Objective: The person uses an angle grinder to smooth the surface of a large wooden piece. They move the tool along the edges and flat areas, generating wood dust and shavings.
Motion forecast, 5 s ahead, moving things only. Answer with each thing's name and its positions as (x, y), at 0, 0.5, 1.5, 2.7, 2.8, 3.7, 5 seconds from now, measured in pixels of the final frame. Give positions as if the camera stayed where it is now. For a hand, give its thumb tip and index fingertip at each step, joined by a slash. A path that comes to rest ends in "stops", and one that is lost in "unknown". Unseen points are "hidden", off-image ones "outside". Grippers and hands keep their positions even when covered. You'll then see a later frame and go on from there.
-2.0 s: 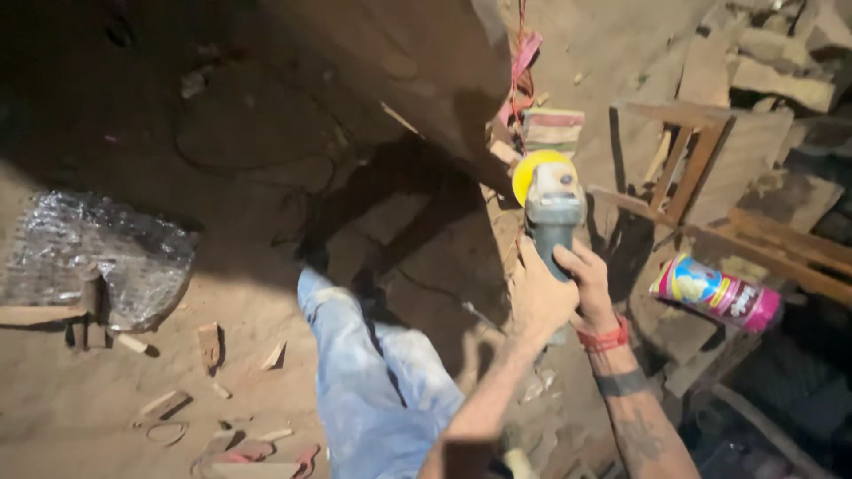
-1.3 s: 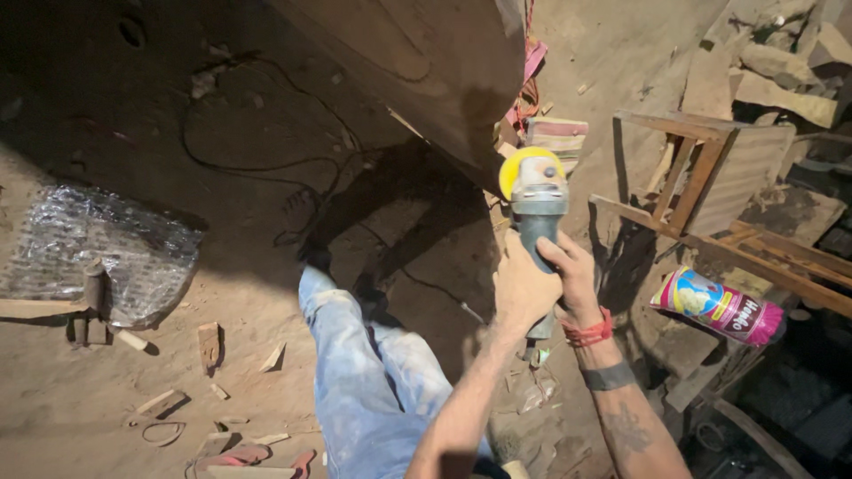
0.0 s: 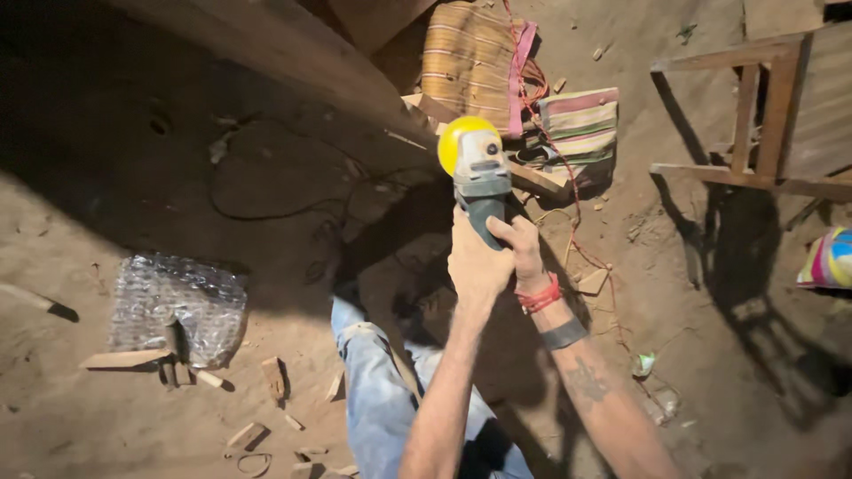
angle grinder with yellow disc: (482, 193) (505, 225) (470, 198) (470, 190) stops
left hand: (509, 232)/(458, 197) (516, 279)/(477, 224) (478, 262)/(441, 235) (485, 253)/(446, 225) (485, 251)/(442, 224) (476, 253)/(440, 227) (479, 253)/(458, 233)
right hand: (491, 220)/(504, 236) (501, 256)/(492, 250) (459, 205)/(451, 207) (456, 198)/(449, 198) stops

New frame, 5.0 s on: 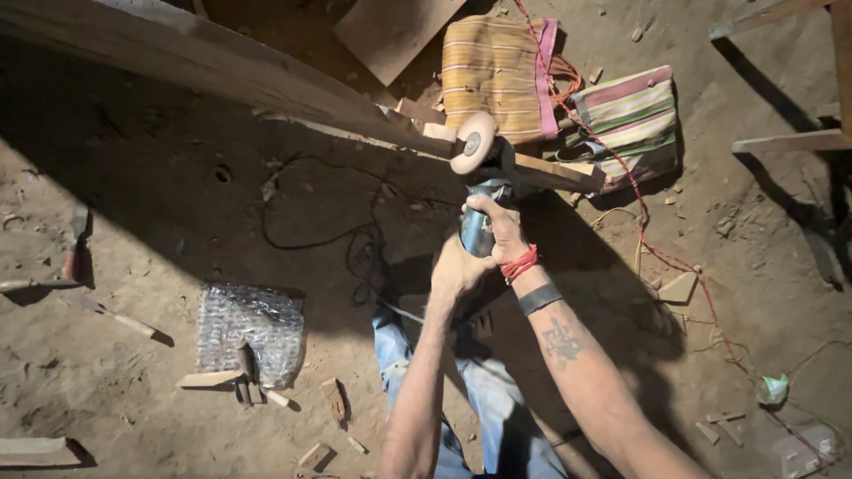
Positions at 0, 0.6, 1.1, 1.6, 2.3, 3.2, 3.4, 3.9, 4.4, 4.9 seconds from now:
angle grinder with yellow disc: (487, 186) (485, 184) (485, 189) (520, 220) (491, 186) (493, 191) (519, 201) (499, 191) (527, 196) (513, 204)
left hand: (505, 254)/(485, 237) (494, 259)/(469, 228) (488, 261)/(457, 235) (504, 289)/(481, 239) (507, 256)/(479, 225) (512, 261)/(483, 221) (520, 272)/(493, 225) (512, 263)/(480, 222) (532, 267)/(499, 220) (523, 273)/(490, 228)
right hand: (468, 193)/(463, 200) (468, 193)/(464, 195) (472, 196)/(464, 197) (494, 224)/(499, 229) (470, 212)/(468, 215) (473, 220)/(470, 223) (495, 228)/(489, 223) (476, 218)/(476, 226) (500, 220)/(499, 227) (487, 228)/(488, 238)

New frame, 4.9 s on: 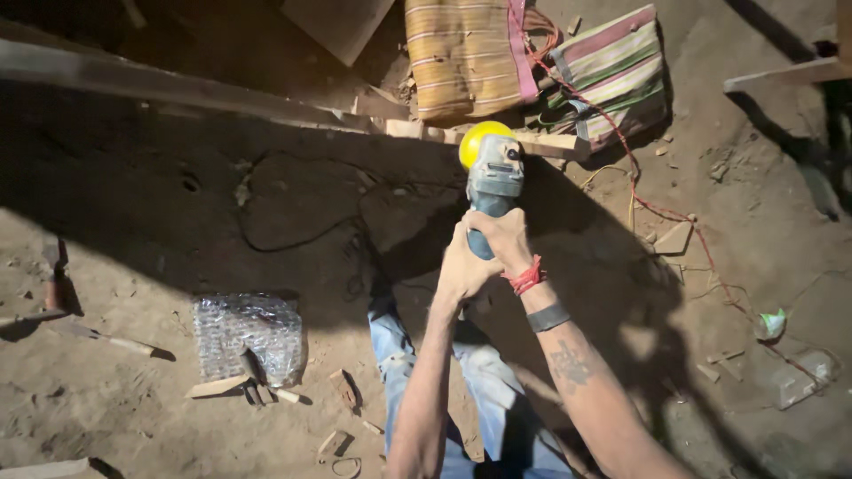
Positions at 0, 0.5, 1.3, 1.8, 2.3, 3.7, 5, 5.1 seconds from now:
angle grinder with yellow disc: (494, 186) (484, 178) (507, 186) (536, 199) (492, 189) (492, 181) (547, 196) (529, 194)
left hand: (511, 258)/(474, 213) (508, 247)/(469, 209) (522, 257)/(483, 216) (543, 267)/(511, 229) (512, 243)/(475, 213) (519, 243)/(475, 208) (552, 252)/(521, 215) (540, 251)/(505, 213)
right hand: (470, 215)/(472, 225) (463, 209)/(466, 217) (481, 215)/(482, 221) (509, 222)/(507, 229) (473, 219)/(480, 229) (476, 217)/(483, 223) (525, 223)/(522, 220) (507, 223)/(504, 223)

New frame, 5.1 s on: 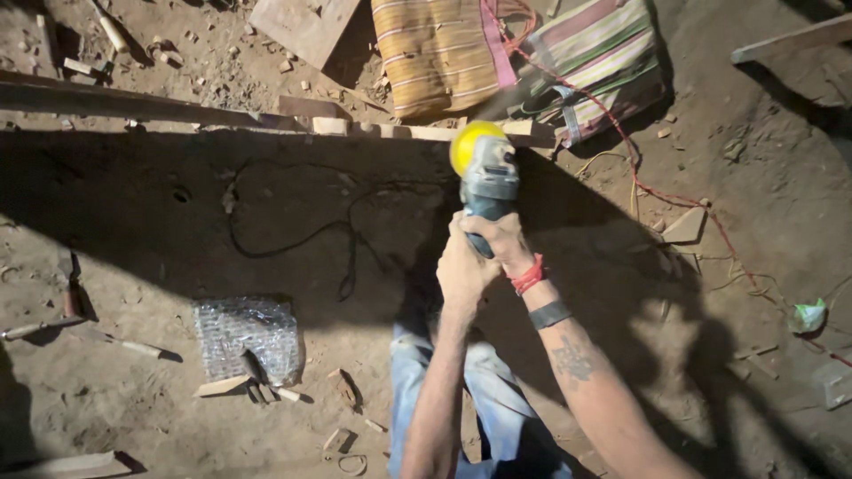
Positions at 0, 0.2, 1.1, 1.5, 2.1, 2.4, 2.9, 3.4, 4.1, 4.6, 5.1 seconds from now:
angle grinder with yellow disc: (489, 190) (466, 180) (480, 175) (494, 170) (470, 163) (498, 164) (471, 163) (494, 162) (519, 163) (515, 157) (608, 199)
left hand: (502, 249)/(465, 211) (487, 238)/(444, 207) (503, 241)/(459, 205) (517, 229)/(476, 202) (495, 233)/(458, 202) (519, 233)/(482, 200) (492, 225)/(458, 195) (521, 232)/(482, 203) (541, 210)/(487, 190) (539, 225)/(480, 188) (579, 241)/(558, 207)
right hand: (466, 221)/(465, 221) (448, 215)/(451, 221) (460, 209)/(464, 217) (476, 203)/(477, 207) (452, 203)/(457, 205) (479, 201)/(484, 205) (455, 202)/(458, 197) (479, 199)/(482, 203) (511, 192)/(502, 183) (509, 189)/(503, 184) (616, 217)/(606, 189)

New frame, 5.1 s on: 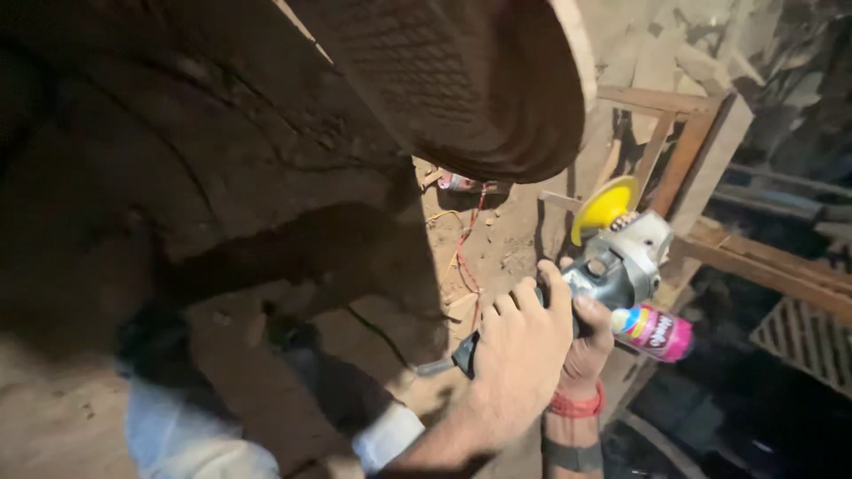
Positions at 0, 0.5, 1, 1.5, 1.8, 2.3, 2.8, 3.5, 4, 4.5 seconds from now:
angle grinder with yellow disc: (599, 282) (593, 280) (606, 277) (615, 198) (579, 158) (529, 183) (531, 224) (515, 203) (532, 224) (489, 190)
left hand: (546, 317)/(540, 265) (546, 308)/(535, 269) (572, 298)/(554, 263) (549, 288)/(530, 209) (544, 258)/(508, 176) (534, 276)/(485, 199) (521, 314)/(508, 234) (510, 294)/(476, 218) (522, 309)/(505, 239) (483, 280)/(458, 203)
right hand: (586, 303)/(567, 265) (583, 311)/(555, 273) (593, 270)/(559, 233) (581, 240)/(550, 214) (537, 197)/(520, 189) (504, 218)/(487, 222) (506, 255)/(491, 256) (492, 233)/(472, 243) (508, 245)/(492, 235) (460, 226)/(443, 238)

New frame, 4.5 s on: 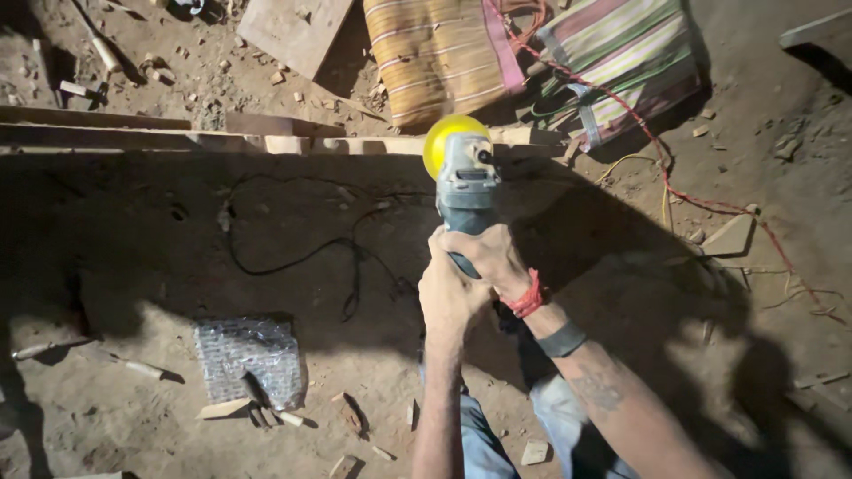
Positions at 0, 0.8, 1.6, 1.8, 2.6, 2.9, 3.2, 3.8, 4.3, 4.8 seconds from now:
angle grinder with yellow disc: (467, 201) (440, 198) (528, 208) (542, 206) (489, 205) (531, 210) (538, 207) (564, 208) (526, 203) (521, 214)
left hand: (493, 263)/(445, 225) (469, 266)/(424, 229) (543, 285)/(498, 229) (548, 270)/(515, 227) (519, 274)/(475, 233) (552, 282)/(507, 229) (551, 264)/(516, 232) (560, 261)/(533, 228) (540, 262)/(506, 226) (521, 273)/(495, 235)
right hand: (450, 240)/(453, 248) (422, 239)/(435, 252) (507, 242)/(501, 233) (523, 237)/(518, 226) (495, 249)/(483, 253) (520, 241)/(512, 231) (521, 237)/(515, 221) (546, 229)/(538, 211) (508, 232)/(502, 222) (506, 243)/(501, 230)

